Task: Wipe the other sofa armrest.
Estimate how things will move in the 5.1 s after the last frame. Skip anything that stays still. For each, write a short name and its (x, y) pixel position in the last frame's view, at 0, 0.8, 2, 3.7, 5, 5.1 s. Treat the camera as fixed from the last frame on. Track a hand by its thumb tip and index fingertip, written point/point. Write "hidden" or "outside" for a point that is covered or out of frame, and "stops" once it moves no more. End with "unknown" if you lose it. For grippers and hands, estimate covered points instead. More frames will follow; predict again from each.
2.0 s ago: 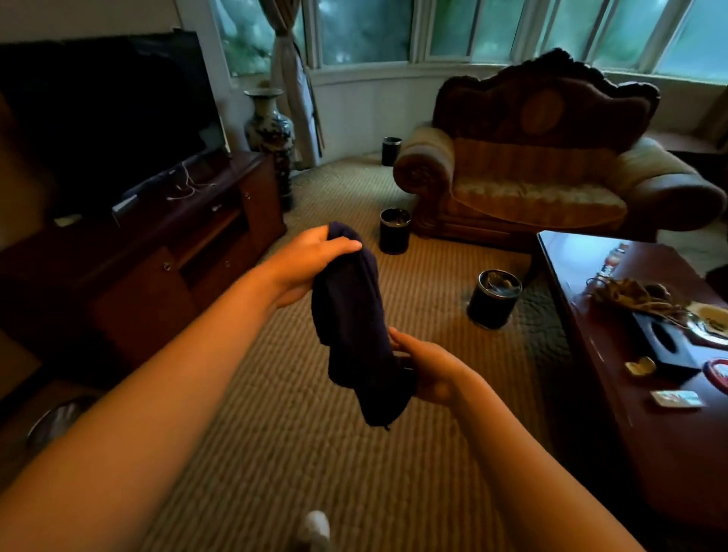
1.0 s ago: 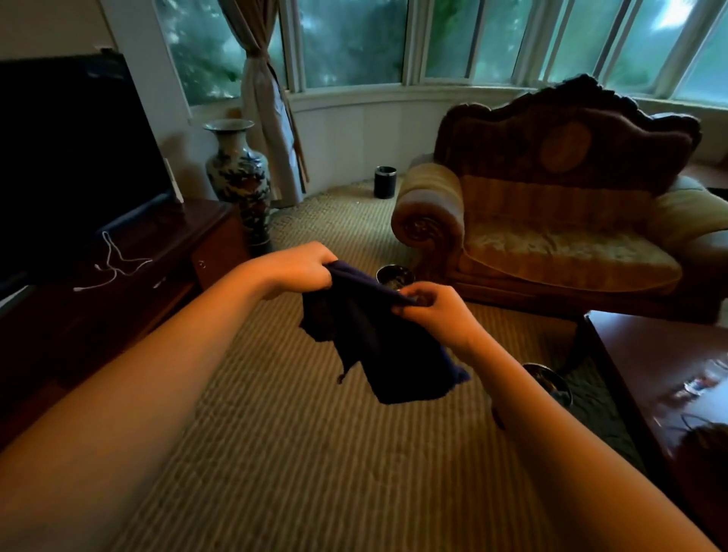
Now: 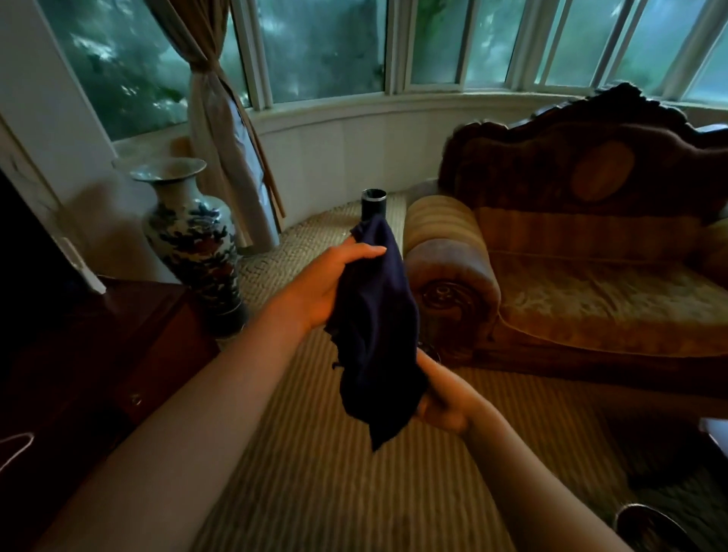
dark blue cleaning cloth: (378, 330) (317, 210) (353, 140) (440, 148) (440, 166) (441, 166)
left hand: (388, 251)/(394, 243) (292, 194)/(294, 197) (344, 125)/(340, 119) (438, 125)/(439, 128) unknown
right hand: (402, 345)/(377, 357) (319, 170)/(314, 163) (359, 131)/(372, 129) (444, 142)/(446, 149) (453, 162)/(455, 168) (452, 163)/(456, 167)

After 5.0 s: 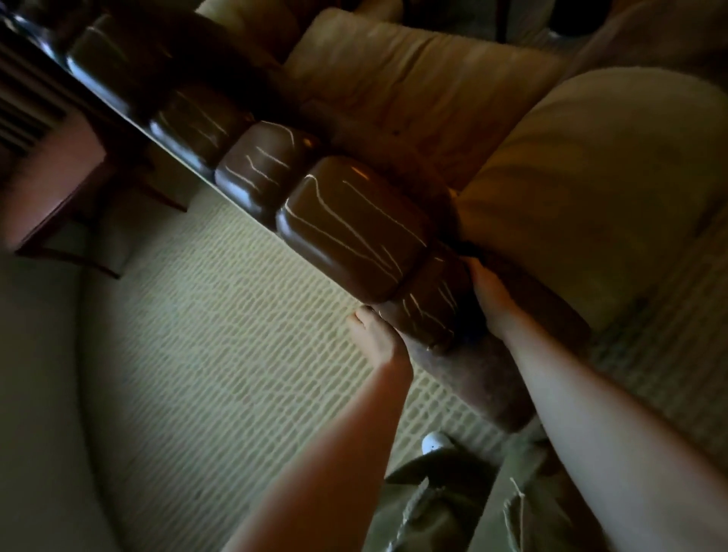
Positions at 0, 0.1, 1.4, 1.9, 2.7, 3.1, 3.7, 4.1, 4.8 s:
dark blue cleaning cloth: (469, 319) (471, 310) (465, 286) (470, 306) (472, 294) (479, 320) (463, 334) (424, 360) (445, 367)
right hand: (460, 254)/(444, 261) (467, 253)/(445, 258) (463, 262)/(452, 266) (477, 282)/(468, 283) (480, 285)/(480, 279) (469, 314)/(471, 299) (451, 327)/(459, 318) (402, 347)/(434, 357) (430, 364)/(451, 363)

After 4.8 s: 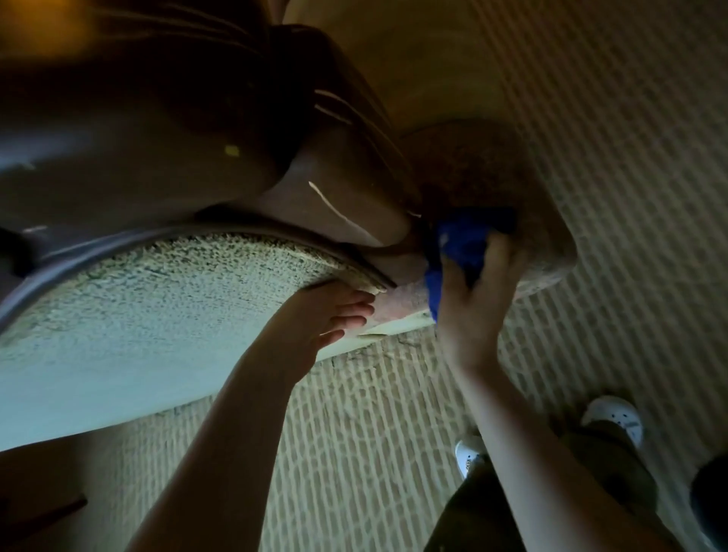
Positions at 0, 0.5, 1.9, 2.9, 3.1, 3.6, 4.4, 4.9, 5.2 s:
dark blue cleaning cloth: (464, 245) (415, 263) (366, 332) (442, 222) (320, 26) (312, 39) outside outside outside
left hand: (350, 293)/(372, 302) (349, 291)/(377, 291) (357, 302)/(372, 305) (366, 260)/(385, 250) (336, 269)/(334, 250) unknown
right hand: (448, 262)/(464, 235) (399, 291)/(411, 262) (376, 307)/(389, 292) (404, 127)/(390, 142) (340, 24)/(322, 43) (220, 31)/(201, 48) (155, 0)/(154, 40) outside outside

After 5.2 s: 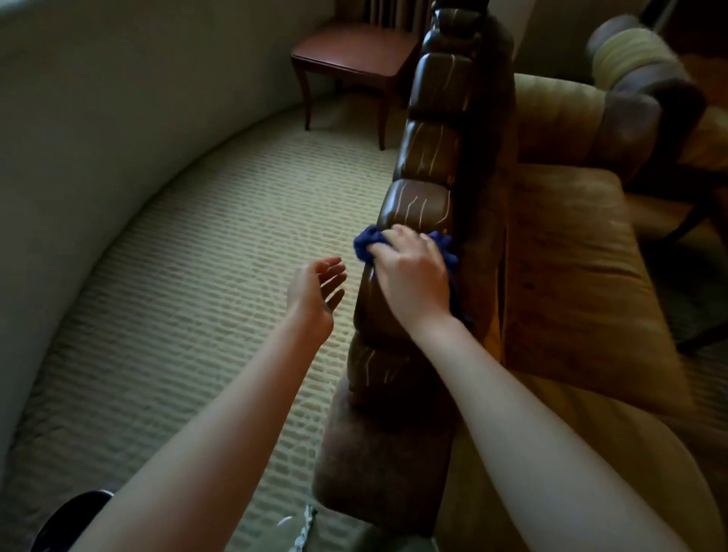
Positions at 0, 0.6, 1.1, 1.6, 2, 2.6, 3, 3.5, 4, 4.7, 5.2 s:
dark blue cleaning cloth: (404, 246) (417, 258) (402, 319) (352, 349) (345, 374) (345, 388) (347, 348) (363, 384) (402, 389) (409, 333) (424, 337)
left hand: (331, 269)/(345, 261) (298, 320)/(309, 306) (321, 397)/(326, 375) (314, 326)/(337, 318) (338, 349)/(350, 357) (333, 353)/(349, 361) (325, 306)/(345, 311) (371, 386)/(360, 387) (419, 389)/(389, 379) (421, 340)/(399, 330) (451, 338)/(424, 326)
right hand: (382, 258)/(375, 257) (368, 287)/(358, 293) (359, 363)/(352, 361) (284, 320)/(284, 324) (327, 269)/(342, 281) (334, 273)/(356, 289) (335, 274)/(352, 288) (336, 271)/(352, 282) (466, 329)/(446, 346) (467, 316)/(451, 335) (473, 302)/(454, 319)

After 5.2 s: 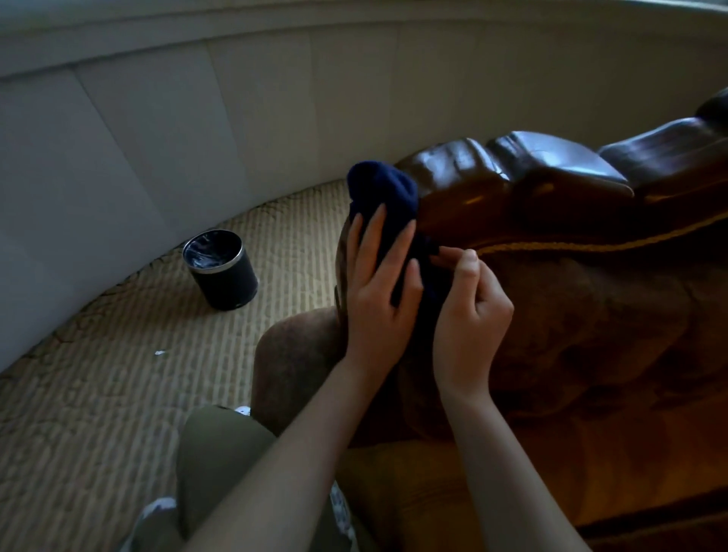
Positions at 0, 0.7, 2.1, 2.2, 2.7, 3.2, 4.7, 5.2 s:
dark blue cleaning cloth: (387, 216) (360, 214) (325, 303) (326, 306) (330, 294) (329, 304) (527, 140) (544, 156)
left hand: (411, 257)/(404, 220) (357, 203)/(366, 193) (333, 311)/(336, 313) (330, 304)/(337, 306) (343, 244)/(348, 254) (319, 285)/(345, 290) (485, 141)/(488, 155) (482, 137)/(483, 149)
right hand: (475, 255)/(438, 251) (484, 258)/(455, 243) (418, 283)/(391, 277) (408, 287)/(382, 281) (381, 324)/(359, 327) (339, 302)/(342, 298) (522, 114)/(509, 101) (512, 127)/(496, 115)

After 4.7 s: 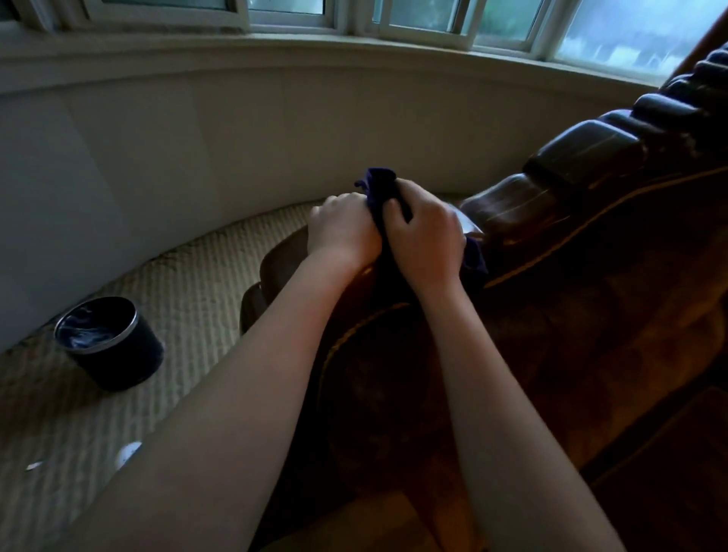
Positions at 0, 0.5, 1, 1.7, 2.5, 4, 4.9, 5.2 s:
dark blue cleaning cloth: (398, 216) (417, 222) (420, 196) (411, 200) (451, 206) (500, 209) (540, 200) (504, 207)
left hand: (366, 212)/(371, 223) (362, 211)/(366, 218) (343, 181)/(342, 190) (321, 178)/(326, 197) (391, 188)/(389, 194) (420, 194)/(412, 209) (411, 179)/(413, 190) (396, 168)/(399, 182)
right hand: (388, 197)/(378, 183) (385, 201)/(371, 188) (397, 192)/(418, 202) (385, 207)/(391, 221) (424, 180)/(426, 196) (449, 185)/(454, 190) (486, 186)/(488, 195) (463, 192)/(472, 204)

